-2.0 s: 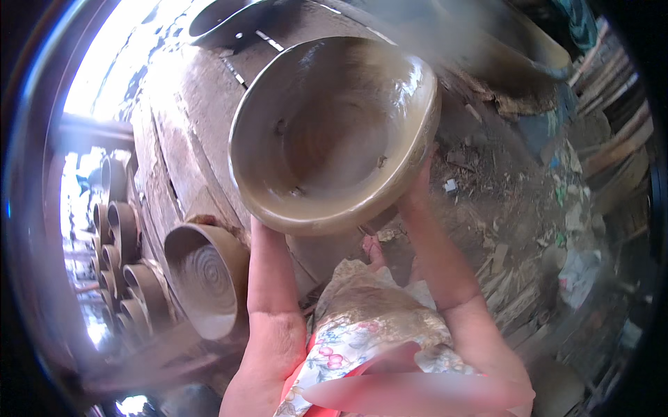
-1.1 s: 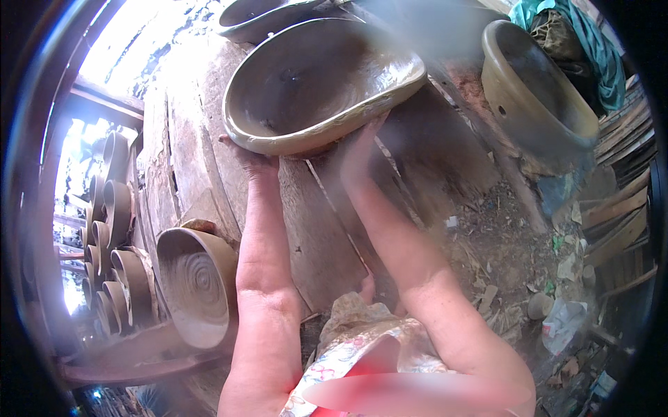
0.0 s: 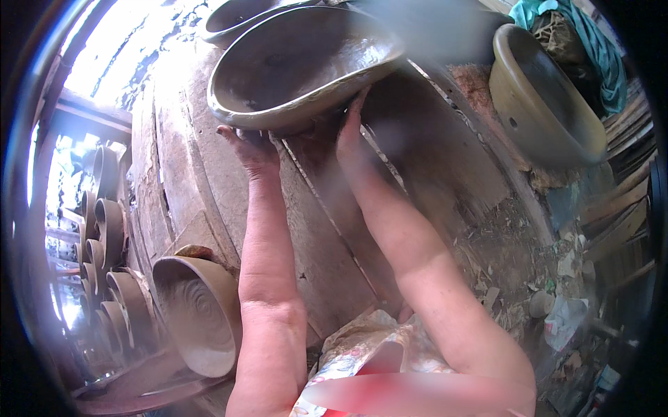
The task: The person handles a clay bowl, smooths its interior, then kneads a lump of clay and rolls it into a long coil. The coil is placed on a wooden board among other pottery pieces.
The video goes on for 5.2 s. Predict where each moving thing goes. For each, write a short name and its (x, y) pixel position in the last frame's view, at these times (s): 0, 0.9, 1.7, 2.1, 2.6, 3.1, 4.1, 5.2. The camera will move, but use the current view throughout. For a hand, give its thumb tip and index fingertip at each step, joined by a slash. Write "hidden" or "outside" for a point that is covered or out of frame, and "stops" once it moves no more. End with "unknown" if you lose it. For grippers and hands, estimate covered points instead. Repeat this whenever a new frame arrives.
glossy oval clay basin: (303, 69) (279, 79) stops
clay bowl with spiral-grooved bottom: (196, 315) (196, 315) (200, 307) (230, 325) (235, 331) (234, 328) (252, 299) (254, 394)
left hand: (214, 130)/(235, 107) (252, 370)/(252, 363) (245, 339)/(247, 335) (277, 353)/(272, 343) (272, 370)/(270, 356) (266, 366)/(268, 341) unknown
right hand: (359, 95)/(361, 80) (267, 253)/(259, 242) (204, 234)/(203, 239) (242, 235)/(233, 243) (225, 210)/(224, 231) (209, 225)/(216, 245) (240, 225)/(245, 242) (226, 301)/(218, 327)

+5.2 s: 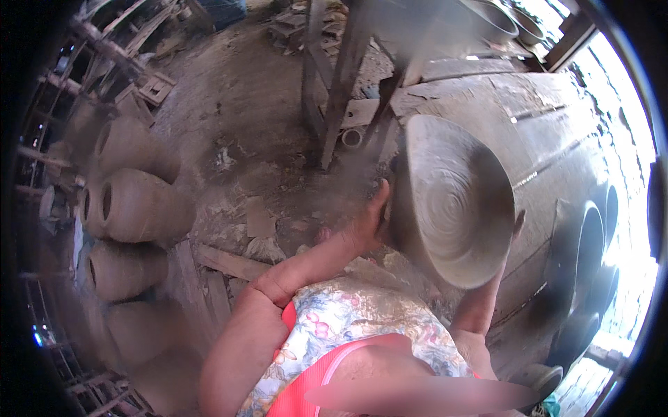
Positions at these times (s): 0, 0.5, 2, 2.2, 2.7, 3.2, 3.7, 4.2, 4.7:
clay bowl with spiral-grooved bottom: (452, 203) (323, 110) outside outside outside outside outside outside outside
left hand: (382, 175)/(417, 186) (279, 174)/(273, 142) outside/(203, 0) outside outside outside outside outside outside

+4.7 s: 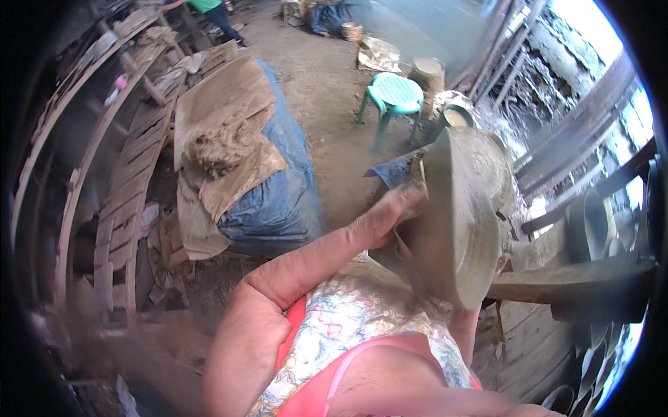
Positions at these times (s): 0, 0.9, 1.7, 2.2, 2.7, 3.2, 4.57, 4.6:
clay bowl with spiral-grooved bottom: (459, 217) (493, 143) (496, 128) (495, 126) (496, 114) (493, 123) (492, 136) (491, 136)
left hand: (424, 182)/(438, 191) (457, 104)/(467, 118) (458, 95)/(468, 104) (463, 92)/(469, 98) (470, 86)/(473, 89) (457, 109)/(460, 111) (469, 101)/(470, 95) (474, 104)/(476, 97)
right hand: (508, 252)/(484, 226) (545, 168)/(526, 158) (545, 150)/(535, 142) (545, 147)/(533, 139) unknown

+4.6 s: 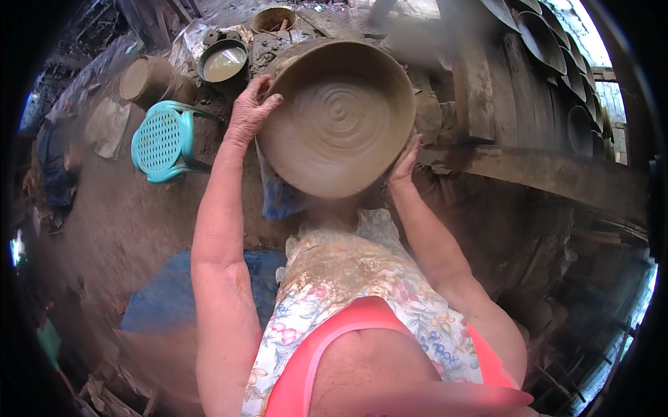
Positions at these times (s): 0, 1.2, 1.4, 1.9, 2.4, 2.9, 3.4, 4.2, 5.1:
clay bowl with spiral-grooved bottom: (336, 119) (323, 121) (320, 120) (324, 122) (328, 123) (326, 123) (328, 123) (336, 119) (335, 118)
left hand: (279, 96)/(270, 78) (365, 114)/(350, 89) (366, 114)/(352, 88) (352, 118)/(326, 85) (306, 98)/(294, 80) (328, 102)/(317, 80) (293, 147)/(271, 126) (261, 146)/(273, 131) (256, 140)/(276, 124)
right hand: (421, 133)/(401, 118) (401, 97)/(385, 80) (405, 97)/(383, 83) unknown

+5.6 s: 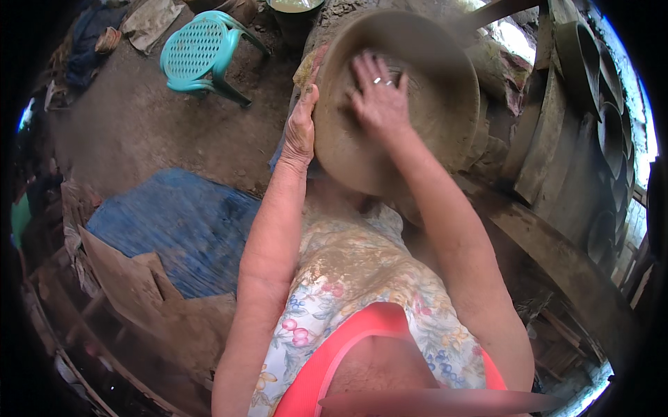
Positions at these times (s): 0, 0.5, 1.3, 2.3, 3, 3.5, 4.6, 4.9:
clay bowl with spiral-grooved bottom: (397, 102) (394, 103) (394, 100) (395, 103) (404, 98) (395, 94) (391, 95) (383, 95)
left hand: (310, 85)/(325, 71) (324, 82)/(331, 63) (332, 129)/(322, 96) (303, 104)/(323, 97) (329, 93)/(330, 72) (327, 127)/(330, 115) (340, 160)/(349, 154) (342, 155)/(343, 149)
right hand: (349, 92)/(361, 58) (361, 137)/(371, 99) (473, 130)/(450, 113) (339, 121)/(345, 87) (354, 96)/(354, 65) (344, 83)/(352, 54) (339, 81)/(350, 52) (332, 84)/(345, 53)

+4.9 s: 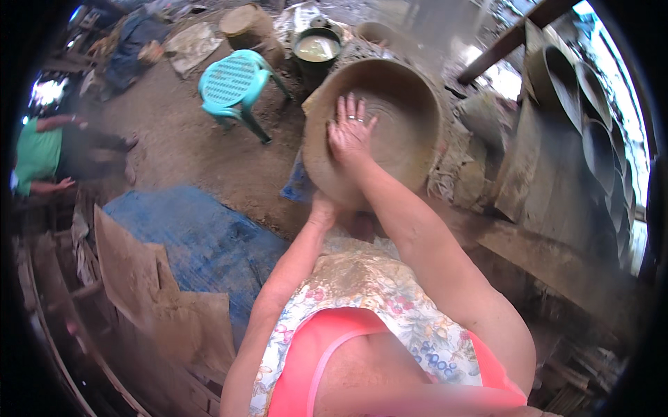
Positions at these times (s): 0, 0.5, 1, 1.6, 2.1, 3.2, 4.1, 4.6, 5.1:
clay bowl with spiral-grooved bottom: (373, 133) (373, 133) (382, 133) (379, 131) (380, 132) (382, 133) (385, 123) stops
left hand: (337, 183)/(339, 179) (299, 156)/(300, 147) (339, 148)/(325, 127) (333, 136)/(322, 116) (340, 169)/(325, 158) (345, 172)/(340, 164) (29, 249)/(29, 246) (132, 143)/(128, 139) (225, 187)/(225, 182)
right hand: (331, 123)/(343, 99) (331, 127)/(341, 102) (342, 129)/(347, 104) (340, 121)/(348, 98) (340, 123)/(348, 99) (353, 145)/(358, 117) (372, 138)/(378, 113) (374, 137)/(386, 113) (379, 130)/(394, 112)

